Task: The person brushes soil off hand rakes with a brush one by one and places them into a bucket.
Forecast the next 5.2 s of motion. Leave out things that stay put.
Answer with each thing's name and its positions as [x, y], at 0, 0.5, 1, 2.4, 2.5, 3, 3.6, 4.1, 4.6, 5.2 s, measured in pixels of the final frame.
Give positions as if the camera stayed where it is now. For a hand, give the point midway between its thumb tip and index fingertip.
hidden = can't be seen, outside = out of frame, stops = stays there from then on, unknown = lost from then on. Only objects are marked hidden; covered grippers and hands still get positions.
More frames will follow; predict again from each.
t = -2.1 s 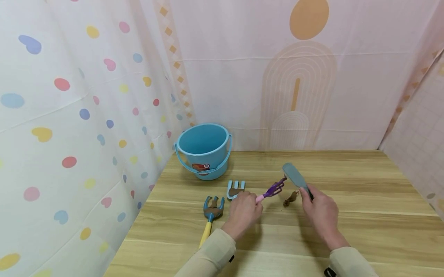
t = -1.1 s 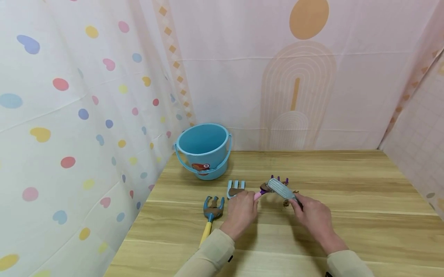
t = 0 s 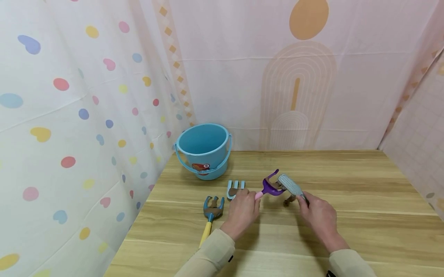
gray-blue brush: [296, 190] [301, 182] [295, 190] [292, 189] [292, 189] [299, 185] [290, 192] [296, 186] [288, 189] [289, 192]

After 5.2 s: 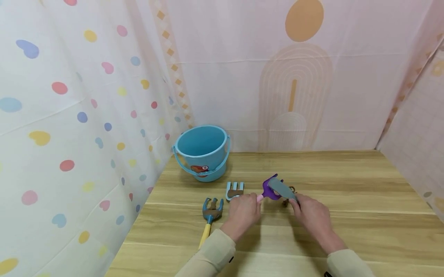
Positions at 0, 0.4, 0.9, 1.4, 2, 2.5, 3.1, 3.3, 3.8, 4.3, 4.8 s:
purple hand rake with pink handle: [266, 192] [267, 193] [266, 192] [261, 189] [260, 190] [261, 188] [259, 188] [258, 187] [244, 164] [208, 140] hidden
gray-blue brush: [287, 192] [294, 192] [295, 189] [288, 192] [299, 189] [290, 191] [304, 189] [308, 188] [312, 188] [313, 189] hidden
left hand: [246, 202] [246, 203] [246, 202] [243, 200] [241, 200] [241, 199] [240, 198] [238, 196] [222, 174] [189, 147] unknown
right hand: [284, 202] [288, 201] [290, 195] [285, 199] [293, 195] [286, 198] [297, 199] [301, 200] [305, 202] [305, 201] unknown

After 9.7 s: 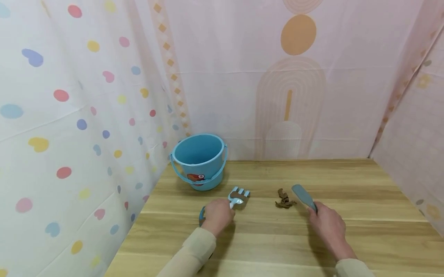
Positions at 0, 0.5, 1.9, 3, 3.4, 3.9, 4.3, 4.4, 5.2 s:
light blue hand rake: [233, 203] [237, 203] [258, 210] [262, 213] [263, 213] [261, 211] [262, 211] stops
gray-blue brush: [307, 199] [306, 200] [282, 201] [280, 203] [284, 201] [278, 203] [280, 201] [280, 201] [286, 198]
left hand: [219, 211] [221, 210] [241, 215] [244, 219] stops
right hand: [299, 208] [298, 207] [273, 204] [273, 205] [276, 204] [271, 205] [272, 204] [272, 204] [278, 200]

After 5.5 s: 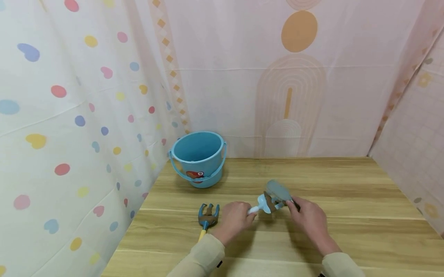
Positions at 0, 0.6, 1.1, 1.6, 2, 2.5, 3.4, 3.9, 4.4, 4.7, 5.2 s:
right hand: [277, 199] [276, 201] [276, 200] [278, 199] [279, 198] [276, 203] [282, 199] [278, 199] [279, 201] [281, 200] [286, 200]

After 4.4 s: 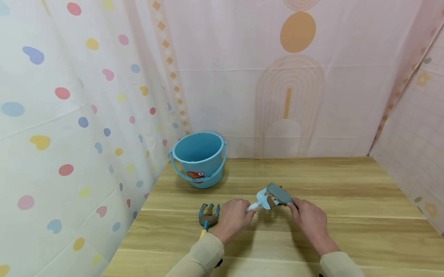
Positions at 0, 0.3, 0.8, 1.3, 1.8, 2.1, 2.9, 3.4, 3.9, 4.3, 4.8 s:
light blue hand rake: [258, 204] [258, 204] [258, 200] [255, 201] [258, 202] [257, 202] [256, 199] [256, 200] [253, 200] [255, 199] [258, 193]
gray-blue brush: [284, 197] [286, 195] [293, 195] [285, 192] [282, 198] [286, 196] [281, 197] [289, 195] [279, 199] [282, 197] [295, 189]
left hand: [241, 210] [241, 210] [241, 208] [238, 208] [240, 208] [240, 208] [239, 206] [240, 207] [237, 206] [239, 206] [243, 200]
right hand: [279, 200] [280, 199] [286, 200] [278, 197] [276, 202] [280, 199] [274, 200] [281, 199] [272, 203] [276, 201] [289, 196]

